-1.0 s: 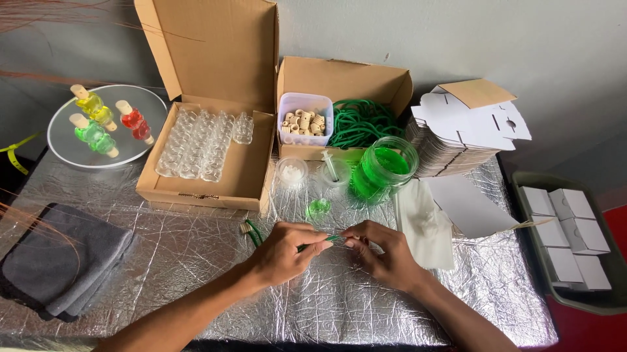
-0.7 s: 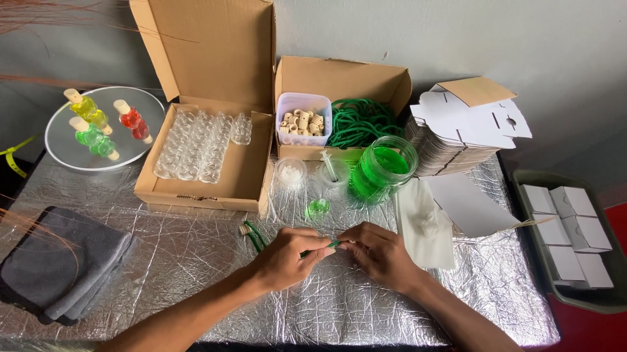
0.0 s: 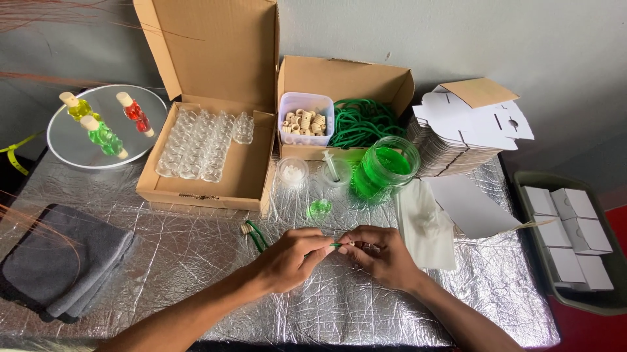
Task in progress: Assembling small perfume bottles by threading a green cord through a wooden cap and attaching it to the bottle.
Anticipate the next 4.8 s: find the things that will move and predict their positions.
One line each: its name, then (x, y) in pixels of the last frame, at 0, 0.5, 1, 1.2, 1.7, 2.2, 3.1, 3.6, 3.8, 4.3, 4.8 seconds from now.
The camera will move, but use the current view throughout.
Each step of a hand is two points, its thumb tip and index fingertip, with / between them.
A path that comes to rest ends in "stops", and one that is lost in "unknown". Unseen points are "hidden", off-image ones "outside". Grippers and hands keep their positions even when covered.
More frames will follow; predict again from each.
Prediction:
green cord with wooden cap: (259, 238) (258, 237) (257, 238) (256, 237) (259, 238) (259, 239) (262, 241) (261, 241) (260, 240) (318, 250) (315, 248)
small wooden bead: (351, 243) (346, 245) (348, 242) (344, 241) (344, 246) (345, 246) (342, 253) (340, 253) (340, 250) (340, 248) (334, 246)
left hand: (327, 249)/(326, 260) (331, 253)/(322, 266) (330, 250)/(324, 265) (329, 248)/(335, 250) (334, 254)/(327, 269) (334, 256)/(325, 270) (337, 261)/(337, 270) (335, 257)/(336, 266) (335, 255)/(339, 255) (342, 258)/(345, 237) (335, 253)/(337, 247)
right hand: (340, 252)/(336, 245) (341, 251)/(340, 255) (349, 248)/(341, 242) (347, 247)/(333, 240) (343, 257)/(338, 246) (346, 255)/(341, 242) (344, 260)/(339, 251) (345, 256)/(337, 247) (347, 253)/(339, 246) (344, 254)/(343, 247) (356, 247)/(368, 245)

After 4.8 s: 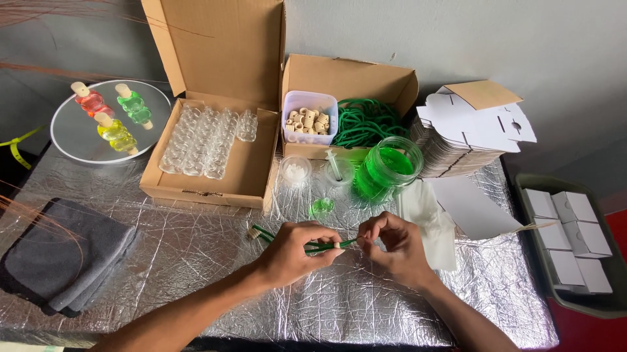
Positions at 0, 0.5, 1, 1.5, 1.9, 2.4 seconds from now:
green cord with wooden cap: (318, 246) (319, 245) (323, 252) (350, 227) (346, 235) (334, 246)
left hand: (337, 251)/(340, 246) (328, 247)/(333, 242) (335, 253)/(340, 244) (328, 241)/(334, 233) (325, 246)/(334, 234) (334, 257)/(336, 233)
right hand: (359, 246)/(371, 244) (366, 239)/(365, 227) (353, 246)/(338, 244) (400, 200)/(393, 202) (381, 230)/(375, 203) (343, 258)/(338, 245)

